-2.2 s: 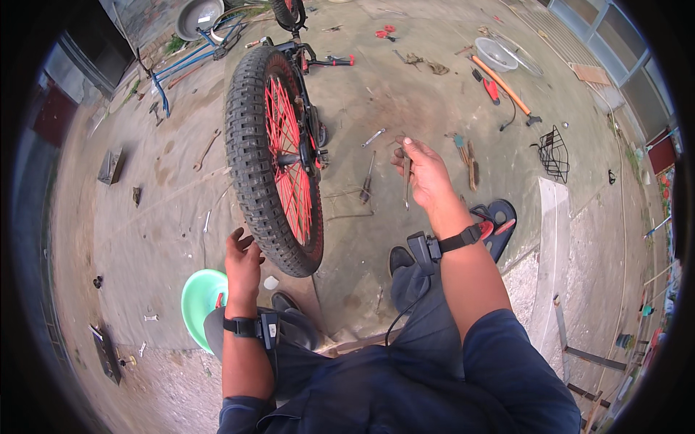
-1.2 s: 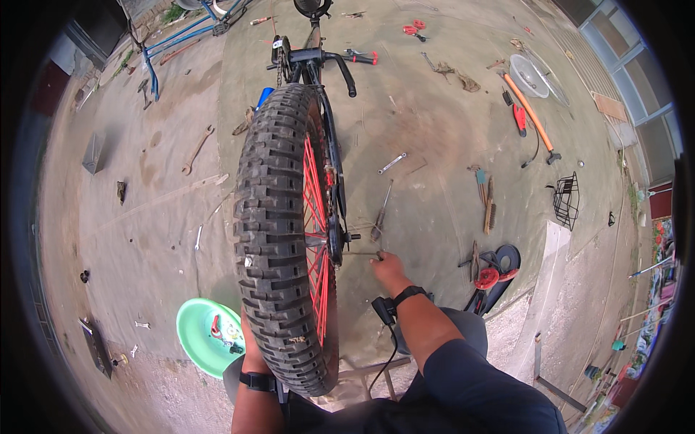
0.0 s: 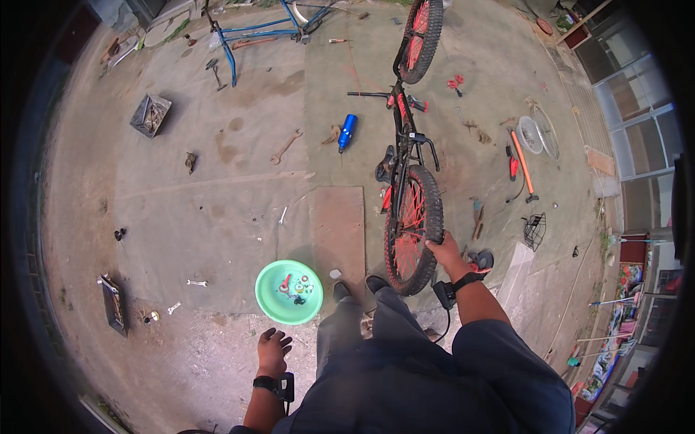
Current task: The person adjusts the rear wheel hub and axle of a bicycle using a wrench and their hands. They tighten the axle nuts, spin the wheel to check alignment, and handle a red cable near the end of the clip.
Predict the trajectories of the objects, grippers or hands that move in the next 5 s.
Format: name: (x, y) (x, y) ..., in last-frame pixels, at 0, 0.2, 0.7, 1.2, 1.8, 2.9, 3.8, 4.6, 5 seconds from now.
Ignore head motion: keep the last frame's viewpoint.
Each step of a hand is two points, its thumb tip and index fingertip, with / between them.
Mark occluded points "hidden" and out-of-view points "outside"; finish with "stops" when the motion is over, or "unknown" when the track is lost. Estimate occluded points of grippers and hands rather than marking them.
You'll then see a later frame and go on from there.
long red cable: (353, 65) (353, 65) (353, 65) (353, 65) (353, 65) (353, 65) (335, 33) (325, 45) (331, 45)
left hand: (280, 333)/(275, 328) (272, 335)/(268, 330) (248, 262)/(245, 260) (237, 155)/(234, 161) (235, 65)/(232, 72) (297, 61)/(294, 67) (339, 30)/(340, 37) (357, 7)/(361, 12) (369, 1)/(373, 5)
right hand: (427, 242)/(435, 232) (426, 243)/(435, 233) (426, 247)/(436, 238) (430, 229)/(445, 233) (370, 133)/(378, 144) (354, 112)/(363, 118) (341, 35)/(340, 40) (268, 58)/(257, 66) (279, 50)/(275, 56)

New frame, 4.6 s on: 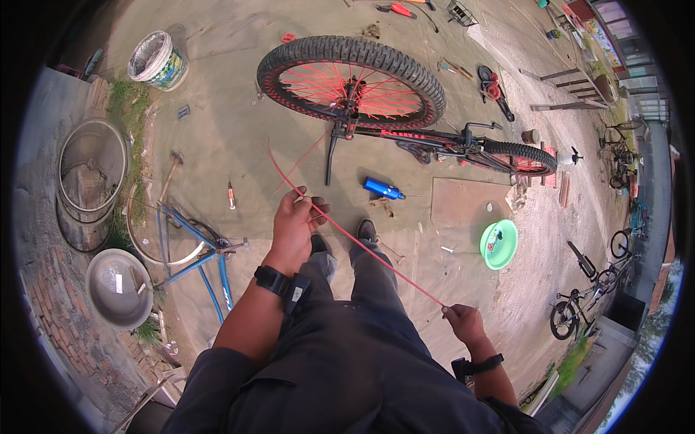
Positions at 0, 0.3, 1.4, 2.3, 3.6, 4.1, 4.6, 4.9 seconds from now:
long red cable: (353, 239) (358, 230) (357, 159) (361, 138) (300, 124) (214, 139) (287, 65) (324, 83)
left hand: (306, 199)/(306, 190) (309, 181)/(311, 171) (267, 44)/(275, 38) (218, 44)/(225, 45) (161, 80)/(168, 82) (173, 115)/(176, 115) outside/(305, 4) (324, 14)/(326, 21)
right hand: (444, 309)/(446, 316) (465, 302)/(462, 303) (534, 214)/(532, 209) (557, 191)/(558, 185) (508, 102)/(513, 87) (303, 33)/(293, 19) outside (398, 26)/(418, 12)

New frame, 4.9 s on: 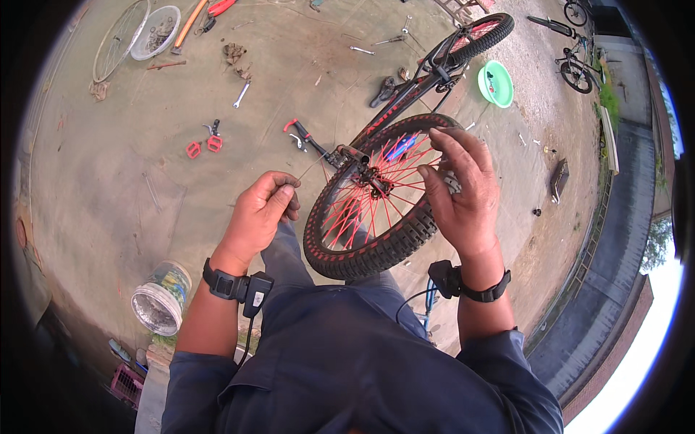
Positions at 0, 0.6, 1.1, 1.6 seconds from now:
long red cable: (307, 170) (295, 228) (347, 202) (441, 125)
left hand: (289, 189)/(297, 187) (304, 155)/(307, 154) (372, 129)/(370, 129) (322, 133)/(304, 113)
right hand: (425, 168)/(432, 135) (499, 183)/(506, 168) (479, 127)/(486, 98) (466, 78)/(461, 77)

